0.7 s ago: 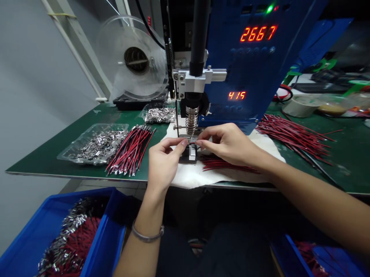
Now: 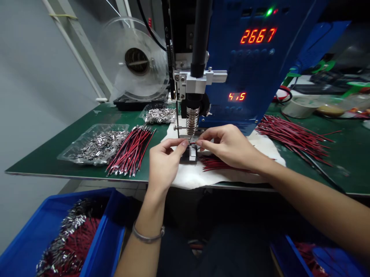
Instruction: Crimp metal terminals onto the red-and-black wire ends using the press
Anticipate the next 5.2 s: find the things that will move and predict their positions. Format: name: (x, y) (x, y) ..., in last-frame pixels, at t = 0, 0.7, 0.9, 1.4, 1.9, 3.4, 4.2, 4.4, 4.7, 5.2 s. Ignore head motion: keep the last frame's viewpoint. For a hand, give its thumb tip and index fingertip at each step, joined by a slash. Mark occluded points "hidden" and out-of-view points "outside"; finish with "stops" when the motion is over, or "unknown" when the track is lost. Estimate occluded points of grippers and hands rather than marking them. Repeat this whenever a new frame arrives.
left hand: (188, 142)/(187, 142) (187, 142)/(186, 140) (187, 142)/(186, 140) (187, 142)/(186, 141) (188, 142)/(186, 142) (188, 141)/(187, 144) (187, 141)/(185, 145) (183, 139)/(183, 142) stops

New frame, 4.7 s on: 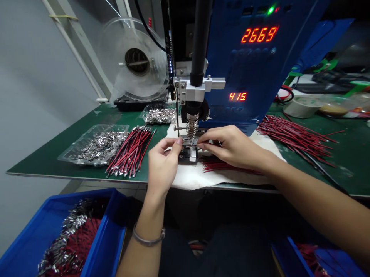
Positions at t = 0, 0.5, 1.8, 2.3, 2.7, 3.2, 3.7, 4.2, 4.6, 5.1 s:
red-and-black wire: (213, 145) (213, 144) (217, 160) (135, 140) hidden hidden hidden hidden hidden hidden
small metal terminal: (188, 143) (188, 143) (175, 155) hidden hidden hidden hidden hidden hidden hidden
red-and-black wire: hidden hidden hidden (222, 149) (222, 149) (221, 149) (220, 149) (218, 148) (214, 145) (212, 144)
small metal terminal: hidden hidden hidden hidden hidden hidden hidden (144, 141) (174, 131) (188, 141)
left hand: (182, 139)/(182, 144) (182, 139)/(182, 144) (201, 173)/(202, 166) (131, 142)/(126, 142) unknown
right hand: (201, 146)/(197, 148) (201, 146)/(197, 148) (196, 161)/(185, 162) (227, 152)/(223, 153) (222, 155)/(217, 156) (220, 155)/(217, 157) (220, 150)/(218, 152) (205, 144)/(204, 145) (201, 144)/(195, 145) (201, 146)/(198, 147)

